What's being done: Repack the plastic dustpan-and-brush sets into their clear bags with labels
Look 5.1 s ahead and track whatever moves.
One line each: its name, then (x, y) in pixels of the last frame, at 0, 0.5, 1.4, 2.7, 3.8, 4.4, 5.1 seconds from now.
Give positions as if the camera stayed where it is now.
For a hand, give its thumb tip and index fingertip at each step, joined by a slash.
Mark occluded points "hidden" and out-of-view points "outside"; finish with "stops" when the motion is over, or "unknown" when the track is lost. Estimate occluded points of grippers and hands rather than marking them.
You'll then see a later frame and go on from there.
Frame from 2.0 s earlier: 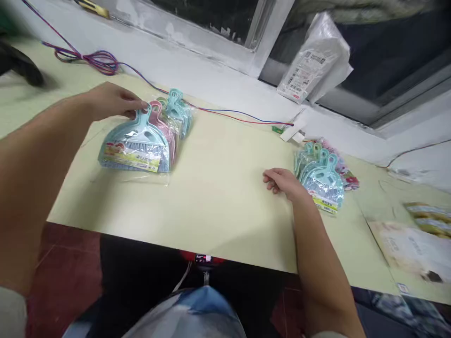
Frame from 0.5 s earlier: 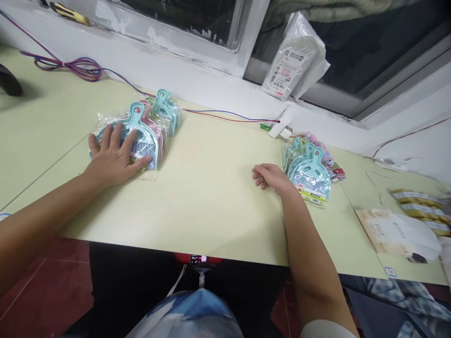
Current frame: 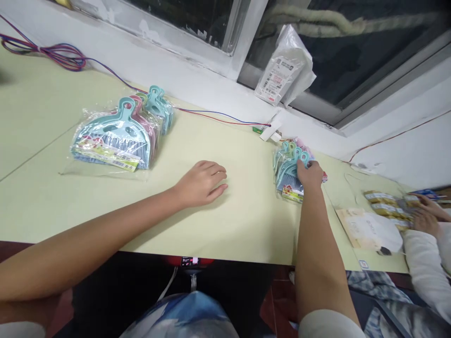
small teal dustpan: (292, 179) (283, 181) (219, 181) (209, 170) (208, 172) (215, 171) (225, 168)
small teal brush with blue bristles: (292, 180) (283, 181) (219, 180) (209, 170) (208, 172) (216, 170) (225, 168)
colorful paper label: (292, 194) (282, 198) (215, 211) (214, 209) (246, 194) stops
small clear plastic bag: (292, 184) (282, 184) (220, 184) (210, 175) (210, 177) (216, 174) (224, 172)
left hand: (224, 187)/(226, 182) (210, 172)/(213, 174) (205, 166)/(207, 159) (193, 156)/(196, 150) (197, 151)/(194, 140) (193, 143)/(195, 143) (203, 161)/(205, 156)
right hand: (300, 161)/(307, 163) (290, 156)/(295, 161) (219, 225)/(217, 207) (228, 216)/(216, 209) (223, 189)/(224, 188) (231, 177)/(231, 181) (240, 173)/(242, 176)

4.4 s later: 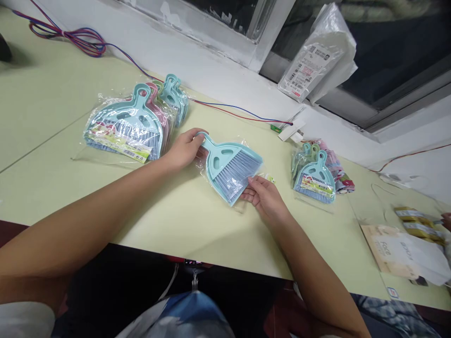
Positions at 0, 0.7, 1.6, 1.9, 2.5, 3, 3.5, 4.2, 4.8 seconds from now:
small teal dustpan: (230, 169) (241, 167) (241, 171) (238, 176) (293, 156) (262, 150) (253, 140) (235, 159) (229, 173)
small teal brush with blue bristles: (230, 168) (241, 166) (243, 170) (240, 176) (293, 156) (263, 150) (253, 140) (236, 159) (230, 173)
small clear plastic bag: (230, 173) (244, 173) (242, 160) (227, 156) (232, 146) (204, 129) stops
left hand: (208, 136)/(210, 137) (218, 157)/(219, 152) (209, 124)/(209, 127) (221, 127)/(217, 131) (228, 129)/(227, 116) (222, 144)/(222, 138) (220, 164)/(222, 158) (204, 121)/(211, 130) (227, 146)/(229, 145)
right hand: (247, 177)/(246, 182) (259, 174)/(258, 177) (264, 177)/(264, 181) (260, 180)/(260, 185) (308, 164)/(311, 169) (273, 159)/(275, 163) (263, 151)/(264, 152) (251, 165)/(252, 169) (272, 162)/(265, 166)

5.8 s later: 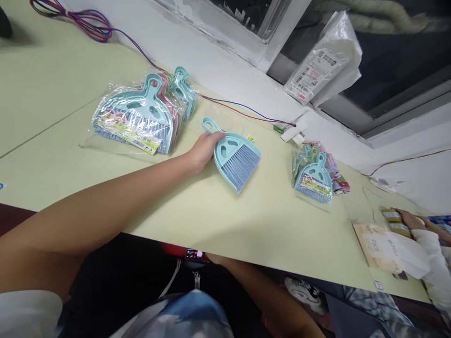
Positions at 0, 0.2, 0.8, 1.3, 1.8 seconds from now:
small teal dustpan: (235, 159) (237, 158) (228, 178) (230, 191) (232, 192)
small teal brush with blue bristles: (236, 159) (238, 158) (230, 178) (238, 188) (249, 191)
left hand: (227, 134)/(227, 138) (227, 134)/(228, 138) (240, 150)/(240, 145) (249, 159)/(249, 145) (255, 157)/(251, 147)

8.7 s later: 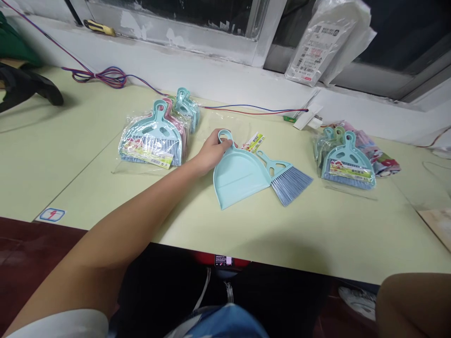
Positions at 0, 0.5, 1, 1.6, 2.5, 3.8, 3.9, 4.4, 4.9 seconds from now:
small teal dustpan: (239, 176) (238, 175) (238, 178) (240, 187) (248, 197) (257, 199) (256, 198) (252, 189) (252, 187)
small teal brush with blue bristles: (284, 177) (284, 177) (284, 177) (289, 187) (284, 190) (257, 198) (256, 196) (253, 187) (252, 185)
left hand: (234, 141)/(232, 134) (235, 142)/(232, 135) (235, 142)/(235, 137) (231, 155)/(230, 148) (230, 157)/(225, 169) (239, 172)/(241, 172) (239, 169)/(240, 171) (228, 161)/(233, 163) (227, 163)/(234, 165)

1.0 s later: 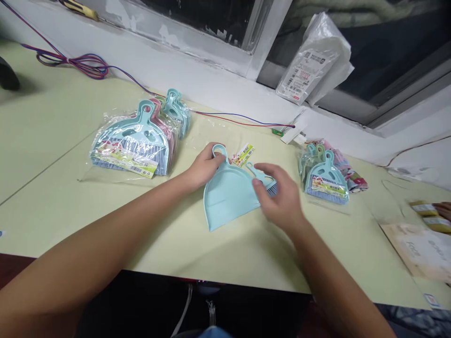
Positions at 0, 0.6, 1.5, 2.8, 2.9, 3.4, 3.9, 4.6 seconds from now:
small teal dustpan: (228, 192) (229, 202) (238, 214) (247, 216) (246, 215) (242, 205) (243, 203) (243, 198)
small teal brush with blue bristles: (265, 181) (277, 203) (274, 209) (247, 215) (246, 213) (243, 203) (243, 201) (243, 197)
colorful paper label: (242, 155) (242, 155) (242, 155) (242, 155) (242, 155) (242, 155) (245, 152) (250, 188)
left hand: (228, 156)/(228, 149) (222, 168)/(222, 159) (221, 171)/(215, 182) (230, 186)/(232, 187) (230, 184)/(231, 185) (219, 174)/(224, 176) stops
right hand: (254, 182)/(253, 168) (259, 181)/(260, 172) (273, 194)/(268, 185) (241, 202)/(234, 193) (241, 200)/(234, 193) (244, 167)/(248, 161) (248, 162)/(246, 164) (260, 210)/(255, 213)

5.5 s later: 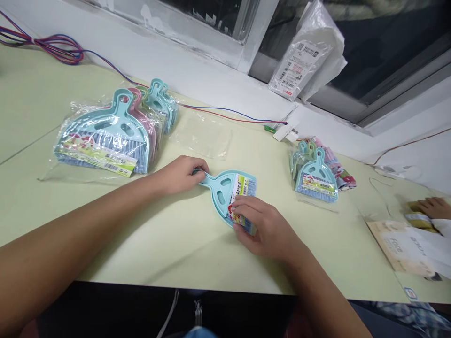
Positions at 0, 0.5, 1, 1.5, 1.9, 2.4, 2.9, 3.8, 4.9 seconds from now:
small teal dustpan: (231, 197) (231, 196) (230, 200) (235, 202) (258, 203) (263, 201) (260, 207) (254, 211) (254, 216)
small teal brush with blue bristles: (230, 196) (230, 195) (229, 198) (235, 200) (258, 201) (263, 199) (260, 205) (254, 209) (254, 214)
colorful paper label: (238, 196) (239, 196) (236, 207) (243, 218) (265, 216) (270, 215) (265, 220) (259, 222) (259, 228)
small clear plastic bag: (206, 137) (206, 137) (206, 137) (206, 137) (206, 137) (214, 147) (214, 165) (216, 170) (213, 163)
left hand: (203, 175)/(208, 178) (202, 175)/(208, 178) (204, 177)/(210, 179) (201, 169)/(211, 168) (214, 167)/(216, 158) (224, 157)/(221, 161) (228, 202)/(228, 192) (228, 196)/(223, 191) (212, 172)/(213, 177)
right hand: (240, 225)/(232, 219) (234, 222)/(231, 212) (229, 195)/(224, 188) (230, 193)/(224, 185) (255, 190)/(251, 183) (261, 188)/(257, 181) (257, 191)/(254, 184) (253, 195)/(251, 190) (252, 198)/(250, 192)

